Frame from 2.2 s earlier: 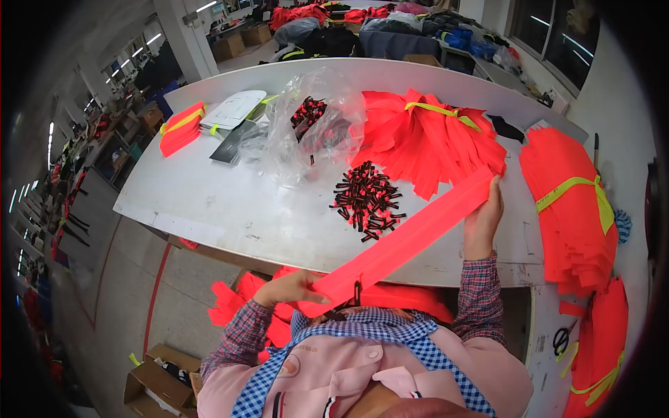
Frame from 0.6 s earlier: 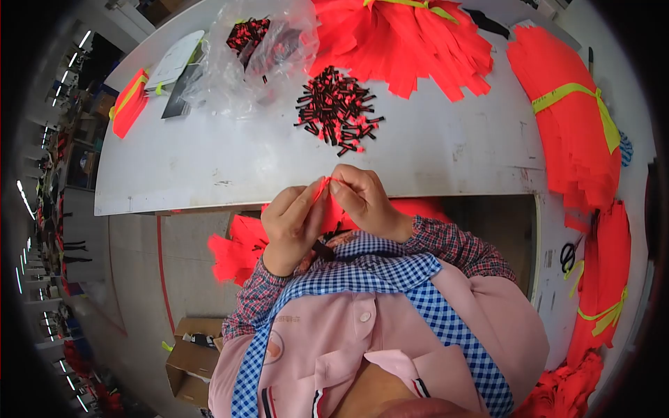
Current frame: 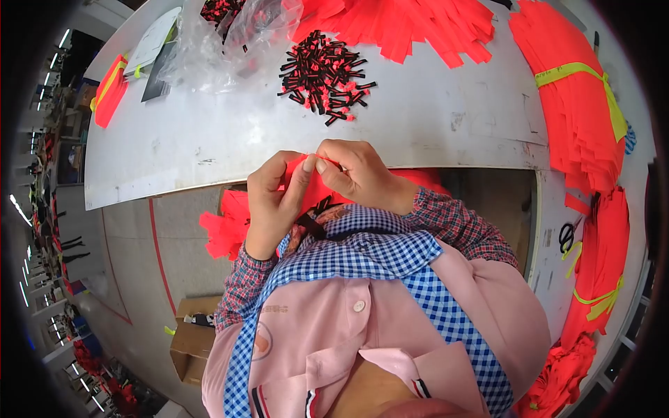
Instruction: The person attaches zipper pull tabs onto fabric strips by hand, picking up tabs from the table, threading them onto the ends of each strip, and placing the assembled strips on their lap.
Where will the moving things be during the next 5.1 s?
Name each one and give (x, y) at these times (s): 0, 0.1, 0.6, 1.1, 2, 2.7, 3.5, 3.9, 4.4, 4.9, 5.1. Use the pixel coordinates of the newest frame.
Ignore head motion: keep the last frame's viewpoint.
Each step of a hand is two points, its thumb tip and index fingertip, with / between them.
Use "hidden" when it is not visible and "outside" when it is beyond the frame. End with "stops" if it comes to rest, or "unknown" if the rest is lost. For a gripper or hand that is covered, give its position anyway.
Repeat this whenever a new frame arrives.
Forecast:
neon red zipper strip: (311, 184) (317, 186) (314, 177) (311, 147) (314, 184) (297, 196) (299, 201) (303, 188) stops
black and red zipper pull tab: hidden hidden (352, 117) (357, 137) (356, 179) (328, 179) (329, 182) hidden hidden hidden (330, 206)
left hand: (309, 164)/(309, 160) (311, 167)/(308, 161) (305, 162)/(304, 149) (305, 151)/(307, 138) (317, 168)/(320, 152) (305, 166)/(309, 135) (315, 169)/(317, 140) (312, 180)/(317, 167) (314, 186)/(323, 173) (315, 184)/(317, 174) (317, 185)/(318, 178)
right hand: (318, 162)/(326, 167) (320, 161)/(328, 173) (347, 119)/(354, 120) (360, 117)/(355, 109) (335, 160)/(322, 145) (328, 158)/(316, 157) (326, 164)/(322, 157) (324, 179)/(321, 164) (324, 190)/(322, 175) (323, 189)/(324, 179) (317, 190)/(324, 180)

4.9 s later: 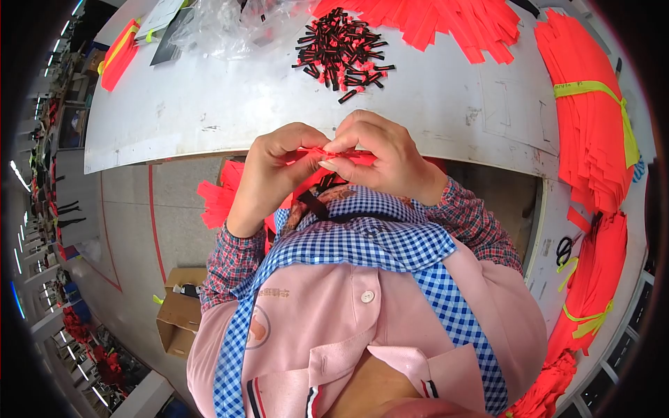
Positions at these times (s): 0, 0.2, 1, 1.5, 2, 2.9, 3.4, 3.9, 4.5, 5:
neon red zipper strip: (317, 160) (316, 160) (325, 156) (401, 124) (369, 169) (349, 174) stops
neon red zipper strip: hidden hidden hidden hidden hidden (429, 13) (238, 38) (291, 139) (328, 155) (321, 142)
black and red zipper pull tab: hidden (338, 181) (342, 157) hidden hidden hidden hidden hidden hidden hidden
left hand: (325, 158)/(329, 147) (327, 159)/(329, 152) (341, 125)/(337, 131) (297, 177)/(302, 172) (332, 176)/(331, 149) (381, 124)/(385, 79) (79, 88)/(70, 86) (291, 134)/(295, 109) (330, 143)/(333, 123) (324, 141)/(329, 126)
right hand: (334, 163)/(336, 151) (328, 163)/(336, 154) (343, 123)/(339, 125) (526, 92)/(512, 83) (482, 120)/(489, 115) (440, 65)/(437, 72) (412, 110)/(414, 102) (316, 134)/(318, 101) (342, 133)/(340, 138) (358, 95)/(363, 92)

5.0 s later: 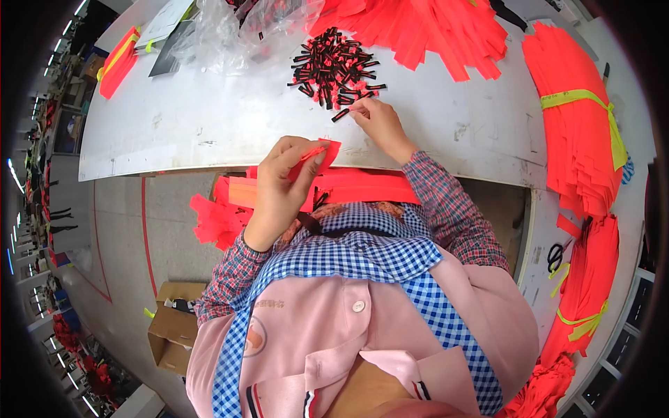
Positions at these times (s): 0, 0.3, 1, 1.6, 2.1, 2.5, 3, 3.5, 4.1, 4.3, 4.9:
neon red zipper strip: (317, 159) (305, 153) (313, 147) (304, 157) (299, 174) (302, 180) (301, 172) (300, 174) (299, 173) (301, 169) (307, 164)
black and red zipper pull tab: (341, 115) (343, 108) (362, 139) (340, 133) (312, 161) (319, 175) (321, 181) (314, 189) (304, 190) (305, 187) (306, 178)
left hand: (320, 158)/(325, 143) (307, 151)/(311, 138) (326, 146)/(329, 128) (313, 136)/(309, 106) (304, 145)/(311, 117) (313, 160)/(323, 138) (312, 167)/(316, 147) (311, 176)/(324, 156) (307, 175)/(323, 159) (311, 172)/(327, 158) (315, 166)/(325, 153)
right hand: (351, 113)/(356, 110) (353, 109)/(357, 105) (335, 139)/(334, 123) (326, 142)/(323, 130) (327, 148)/(323, 142) (328, 151)/(323, 152) (323, 165)/(317, 149) (322, 174)/(318, 160) (322, 175)/(319, 163) (323, 176)/(321, 162) (321, 171)/(320, 156)

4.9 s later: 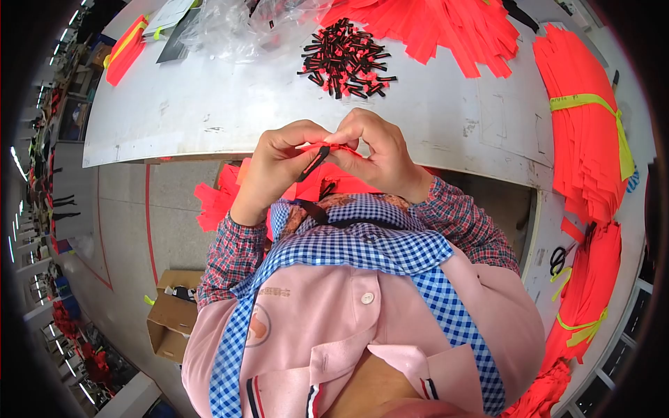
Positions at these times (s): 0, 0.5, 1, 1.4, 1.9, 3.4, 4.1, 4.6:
neon red zipper strip: (317, 149) (319, 147) (339, 155) (174, 166) (279, 175) (325, 156) (278, 140) (290, 135)
black and red zipper pull tab: (315, 163) (304, 144) (325, 175) hidden hidden hidden hidden hidden
black and red zipper pull tab: hidden hidden hidden hidden hidden (387, 77) (389, 81) (378, 91)
left hand: (324, 152)/(335, 140) (316, 144)/(323, 126) (320, 134)/(317, 133) (59, 165)/(55, 145) (258, 186)/(230, 180) (316, 140)/(320, 126) (262, 128)/(265, 109) (276, 117)/(280, 98)
right hand: (330, 157)/(331, 142) (325, 148)/(330, 132) (303, 184)/(295, 163) (294, 222)/(295, 201) (315, 201)/(308, 179) (332, 133)/(329, 138) (386, 80)/(395, 85) (386, 78)/(381, 84)

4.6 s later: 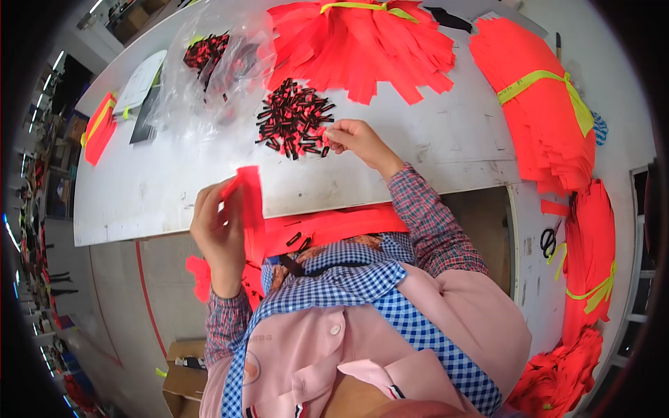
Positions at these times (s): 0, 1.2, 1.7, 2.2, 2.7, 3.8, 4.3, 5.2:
neon red zipper strip: (251, 209) (281, 205) (268, 217) (270, 224) (267, 219) (270, 223) (266, 225) (258, 237)
black and red zipper pull tab: (325, 146) (301, 193) (271, 195) (278, 209) (282, 204) hidden (267, 229) (267, 213)
left hand: (237, 196)/(236, 180) (277, 192)/(278, 179) (252, 184)/(255, 171) (263, 195)/(273, 169) (274, 202)/(270, 178) (272, 217)/(277, 205) (268, 210)/(273, 202) (267, 194)/(272, 192)
right hand: (329, 133)/(327, 139) (288, 171)/(286, 169) (286, 180)/(278, 177) (285, 188)/(281, 190) (282, 190)/(277, 183) (280, 220)/(278, 208) (272, 216)/(277, 205) (264, 193)/(270, 184)

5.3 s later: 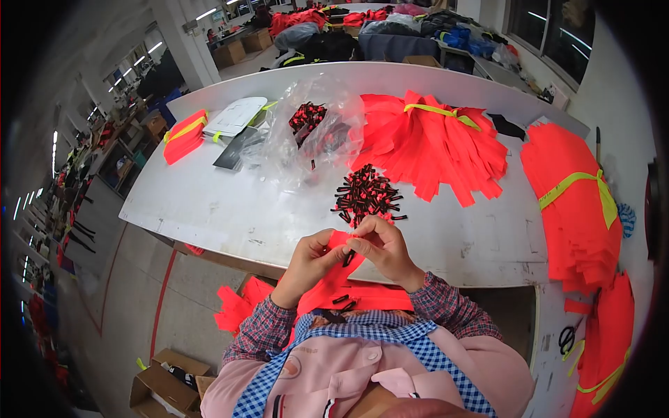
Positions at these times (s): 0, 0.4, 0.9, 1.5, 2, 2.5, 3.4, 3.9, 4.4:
neon red zipper strip: (330, 275) (329, 271) (344, 276) (338, 269) (338, 243) (332, 244) (350, 241) (285, 238) (327, 248)
black and red zipper pull tab: (347, 258) (348, 252) (363, 265) (350, 259) (331, 272) (330, 265) (349, 254) hidden hidden
left hand: (347, 247)/(351, 247) (349, 241)/(354, 238) (359, 248)/(358, 251) (345, 233)/(347, 231) (347, 227)/(348, 225) (339, 215)/(343, 213) (343, 238)/(350, 231) (257, 120)/(265, 96) (346, 202)/(346, 183)
right hand: (351, 244)/(356, 241) (356, 232)/(353, 230) (360, 236)/(360, 242) (348, 234)/(348, 239) (328, 262)/(323, 249) (330, 248)/(327, 232) (352, 236)/(348, 225) (294, 309)/(290, 296) (318, 260)/(316, 250)

